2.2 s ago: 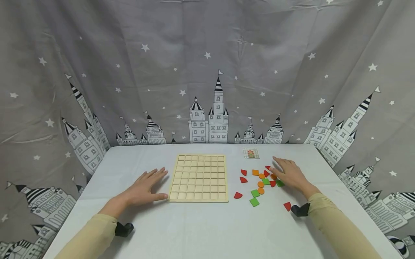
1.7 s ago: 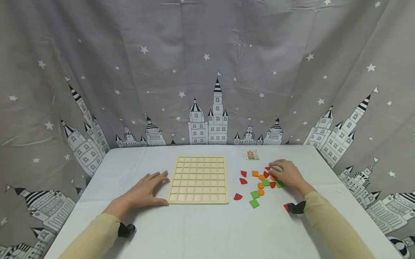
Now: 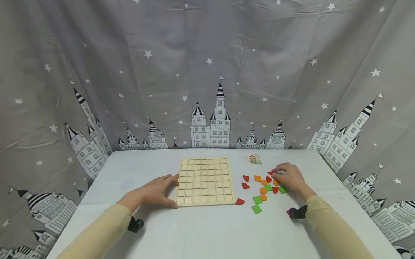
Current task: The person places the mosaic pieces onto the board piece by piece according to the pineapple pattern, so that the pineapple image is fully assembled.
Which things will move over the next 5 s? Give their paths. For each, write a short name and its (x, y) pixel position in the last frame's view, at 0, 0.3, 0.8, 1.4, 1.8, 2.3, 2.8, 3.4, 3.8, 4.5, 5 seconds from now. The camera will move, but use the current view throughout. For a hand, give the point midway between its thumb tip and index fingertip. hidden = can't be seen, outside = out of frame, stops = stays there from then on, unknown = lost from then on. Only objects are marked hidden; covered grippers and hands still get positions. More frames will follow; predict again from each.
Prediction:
red triangle tile: (270, 173) (271, 173) (274, 174) (274, 174) (274, 174) (261, 165) (221, 164) (205, 165) stops
right hand: (264, 174) (264, 173) (268, 173) (268, 173) (268, 174) (254, 166) (215, 164) (199, 165) (198, 165) (198, 165) (201, 161)

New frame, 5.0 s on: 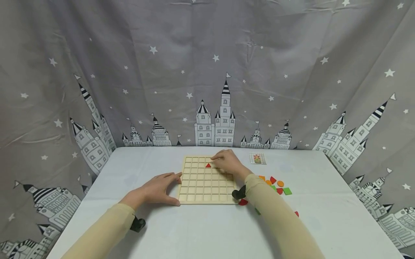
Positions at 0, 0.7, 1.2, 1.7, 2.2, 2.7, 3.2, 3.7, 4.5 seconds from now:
orange square tile: (262, 178) (262, 178) (262, 178) (261, 177) (259, 174) (259, 173) (259, 174) (259, 174) (242, 171)
right hand: (205, 159) (245, 158) (259, 175) (254, 177) (253, 172) (253, 173) (253, 173) (253, 174) (236, 171)

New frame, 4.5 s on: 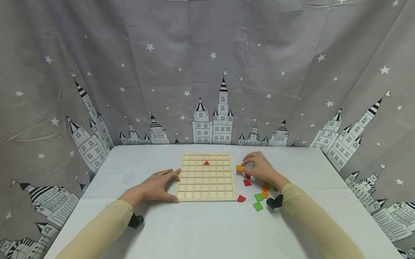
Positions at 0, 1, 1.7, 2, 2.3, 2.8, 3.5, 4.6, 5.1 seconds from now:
orange square tile: (240, 168) (210, 167) (206, 167) stops
right hand: (234, 168) (204, 167) (201, 166) (201, 167) (201, 167) (208, 161) (235, 162) (264, 172) (261, 175)

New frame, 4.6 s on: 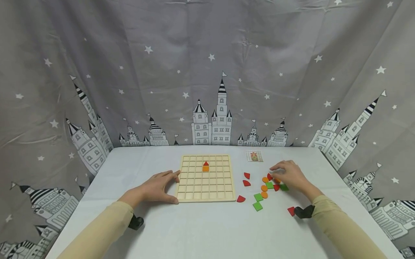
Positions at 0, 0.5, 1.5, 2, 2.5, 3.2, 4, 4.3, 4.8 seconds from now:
red quarter-circle tile: (269, 176) (269, 176) (268, 172) (268, 170) (269, 169) (269, 170) (268, 169) (268, 169) (259, 165)
right hand: (263, 172) (260, 176) (260, 172) (258, 171) (260, 170) (262, 170) (262, 170) (261, 170) (251, 166)

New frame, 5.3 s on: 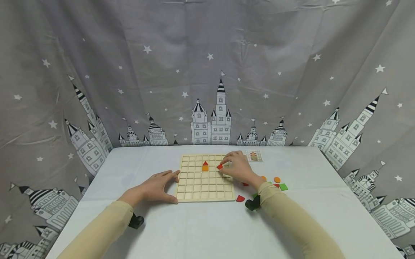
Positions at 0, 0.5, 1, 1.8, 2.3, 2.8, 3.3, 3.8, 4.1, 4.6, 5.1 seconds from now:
red quarter-circle tile: (220, 167) (212, 166) stops
right hand: (213, 167) (205, 167) (205, 168) (202, 167) (203, 168) (205, 165) (231, 158) (241, 175) stops

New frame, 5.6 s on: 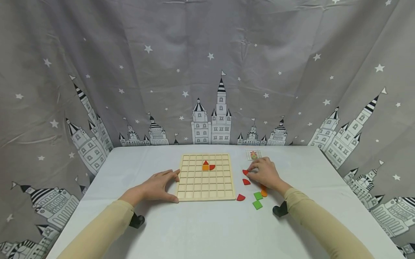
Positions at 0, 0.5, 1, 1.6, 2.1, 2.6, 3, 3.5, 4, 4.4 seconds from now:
red quarter-circle tile: (246, 172) (222, 166) (201, 167) stops
right hand: (239, 173) (217, 167) (196, 168) (193, 167) (193, 167) (194, 165) (207, 156) (232, 161) (254, 175) (256, 176)

